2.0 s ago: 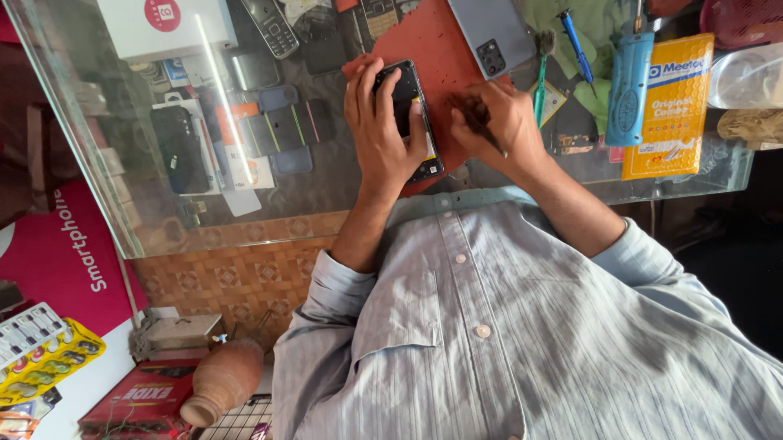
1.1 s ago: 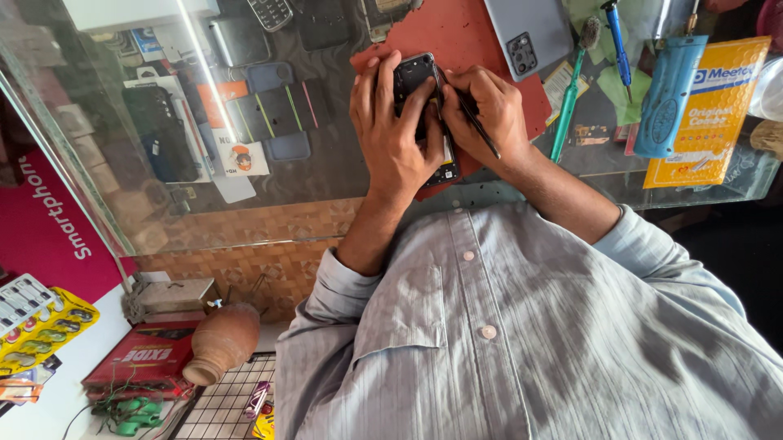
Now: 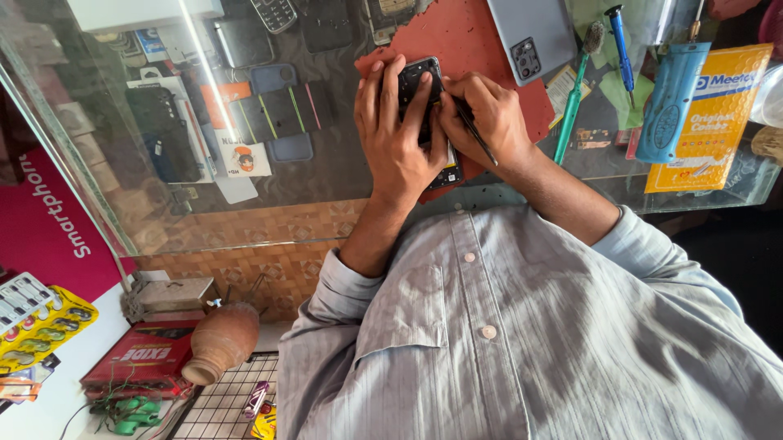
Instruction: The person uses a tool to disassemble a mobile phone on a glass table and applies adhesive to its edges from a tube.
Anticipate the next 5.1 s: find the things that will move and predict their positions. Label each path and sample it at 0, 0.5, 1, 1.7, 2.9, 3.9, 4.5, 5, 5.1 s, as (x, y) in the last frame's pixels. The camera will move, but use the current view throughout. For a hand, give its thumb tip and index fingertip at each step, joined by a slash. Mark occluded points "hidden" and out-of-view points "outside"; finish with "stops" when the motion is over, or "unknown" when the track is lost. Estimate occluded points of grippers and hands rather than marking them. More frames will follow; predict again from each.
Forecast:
black tweezers: (473, 131) (469, 130) (466, 129) (461, 127) (462, 126) (458, 130) (474, 126) (482, 111) (491, 109)
left hand: (436, 108)/(427, 77) (436, 107)/(428, 75) (435, 112)/(427, 77) (432, 111)/(424, 79) (433, 107)/(426, 75) (433, 105)/(426, 73) (431, 107)/(426, 74) (424, 72)/(422, 57) (427, 73)/(425, 63)
right hand: (443, 99)/(450, 90) (441, 94)/(448, 85) (439, 98)/(448, 87) (434, 101)/(444, 90) (433, 97)/(445, 92) (435, 98)/(449, 89) (445, 95)/(460, 90) (455, 80)/(461, 80) (463, 74)/(467, 77)

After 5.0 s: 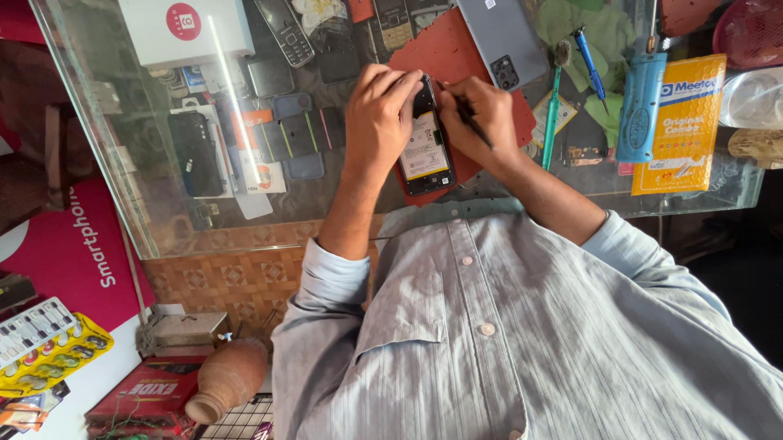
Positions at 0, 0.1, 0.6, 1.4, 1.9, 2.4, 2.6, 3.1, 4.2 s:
left hand: (417, 87)/(415, 74) (420, 88)/(418, 79) (412, 74)/(412, 70) (400, 76)/(403, 66) (411, 72)/(399, 74) (423, 73)/(407, 75) (421, 81)/(410, 74) (425, 78)/(414, 76) (422, 70)/(414, 70)
right hand: (445, 94)/(450, 94) (452, 89)/(456, 93) (456, 90)/(459, 91) (447, 111)/(453, 109) (448, 100)/(456, 101) (448, 99)/(454, 99) (444, 100)/(453, 99) stops

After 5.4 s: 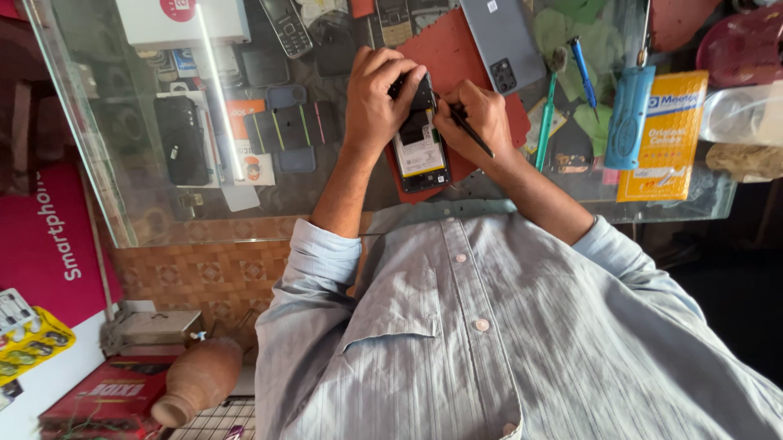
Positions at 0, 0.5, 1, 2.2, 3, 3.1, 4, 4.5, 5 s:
opened smartphone with exposed battery: (416, 130) (413, 134) (412, 139) (408, 131) (408, 131) (408, 131) (452, 123) (469, 133) (469, 120)
black tweezers: (467, 130) (466, 128) (460, 124) (475, 107) (521, 135) (540, 150) (584, 135) stops
left hand: (423, 68)/(414, 68) (422, 71)/(413, 69) (428, 79)/(412, 76) (322, 52)/(299, 31) (342, 77)/(351, 65) (348, 80)/(353, 68) (460, 164)/(408, 70) (468, 164)/(449, 84) (461, 153)/(449, 103)
right hand: (439, 104)/(453, 105) (438, 102)/(453, 106) (436, 101)/(448, 103) (446, 78)/(453, 87) (498, 100)/(499, 103) (522, 112)/(523, 111) (571, 151)/(636, 88) outside unknown

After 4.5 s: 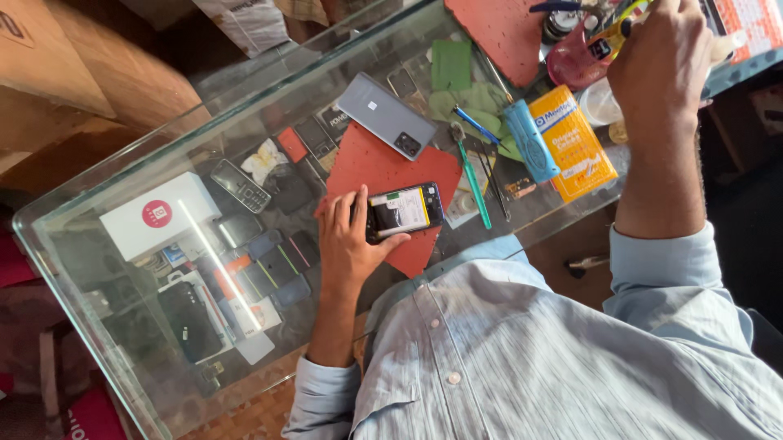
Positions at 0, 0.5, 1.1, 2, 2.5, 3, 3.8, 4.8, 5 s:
opened smartphone with exposed battery: (399, 211) (389, 205) (376, 204) stops
yellow adhesive tube: hidden hidden (407, 276) (405, 270) (400, 270) (403, 280) (398, 273) (384, 259) (387, 244)
small white tube cap: hidden hidden hidden hidden (356, 288) (369, 285) (366, 281) (334, 269) (320, 261)
left hand: (409, 235)/(364, 185) (389, 235)/(369, 200) (389, 279)/(407, 260) (366, 276)/(373, 302) (356, 285)/(352, 285) (360, 272)/(363, 302) (362, 262)/(365, 288) (329, 265)/(341, 274) (304, 250)/(326, 274)

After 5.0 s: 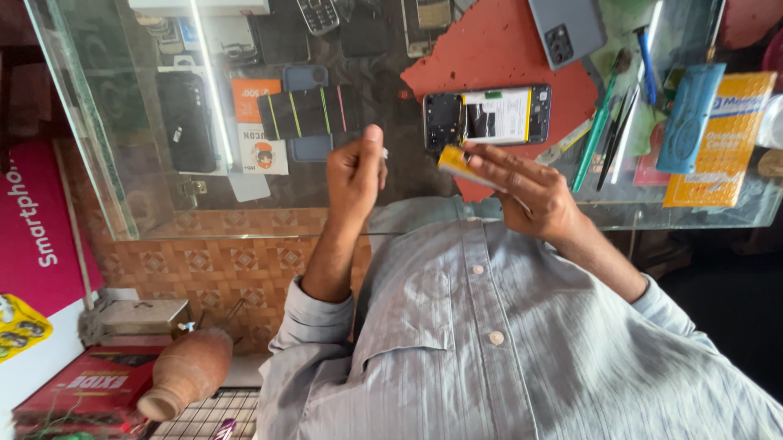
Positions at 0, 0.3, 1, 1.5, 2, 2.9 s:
yellow adhesive tube: (473, 171) (470, 135) (464, 128) (464, 130) (465, 142) (471, 165)
small white tube cap: (384, 153) (387, 144) (390, 146) (393, 146) stops
left hand: (376, 132)/(382, 170) (373, 125)/(394, 146) (378, 126)/(394, 149) (382, 125)/(395, 150) (384, 123)/(398, 145) (388, 121)/(402, 141)
right hand: (501, 181)/(471, 156) (494, 152)/(469, 119) (494, 146)/(463, 114) (496, 149)/(464, 117) (498, 157)/(466, 129) (501, 176)/(473, 154)

